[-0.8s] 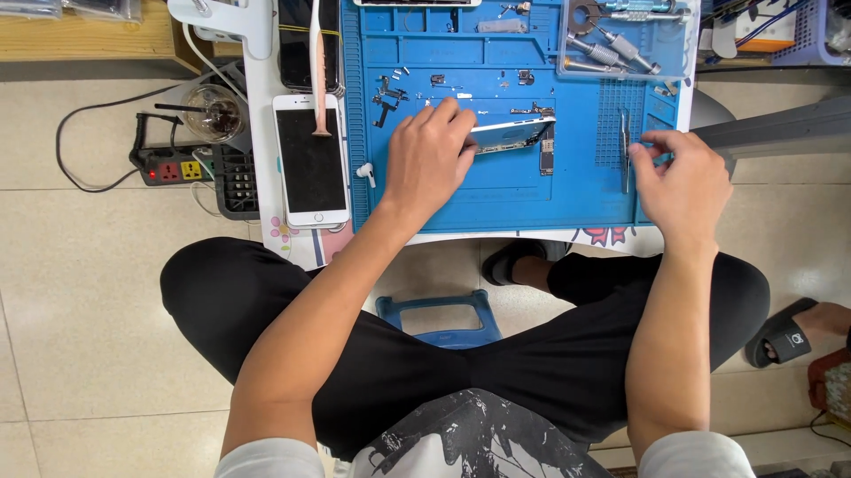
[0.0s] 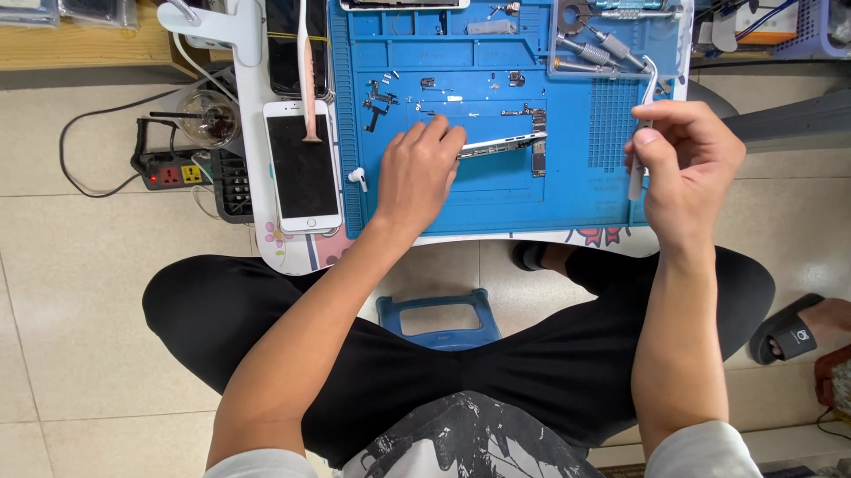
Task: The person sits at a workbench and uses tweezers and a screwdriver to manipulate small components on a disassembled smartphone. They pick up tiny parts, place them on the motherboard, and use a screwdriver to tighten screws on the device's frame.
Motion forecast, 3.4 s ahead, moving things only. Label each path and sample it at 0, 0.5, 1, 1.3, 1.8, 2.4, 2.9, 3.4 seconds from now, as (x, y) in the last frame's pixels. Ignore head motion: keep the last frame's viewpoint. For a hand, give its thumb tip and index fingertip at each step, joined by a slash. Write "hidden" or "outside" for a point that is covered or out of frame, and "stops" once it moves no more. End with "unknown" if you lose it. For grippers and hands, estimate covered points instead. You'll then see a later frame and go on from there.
metal tweezers: (640, 143) (627, 21) (531, 31) stops
left hand: (445, 157)/(453, 147) (455, 157)/(458, 134) (455, 162)/(457, 140) (443, 149)/(456, 142) (459, 162)/(458, 143) (469, 163)/(461, 141) (476, 161)/(464, 140) (487, 156)/(465, 141)
right hand: (647, 124)/(642, 110) (595, 26)/(588, 20) (509, 32)/(512, 34) (504, 32)/(506, 36) stops

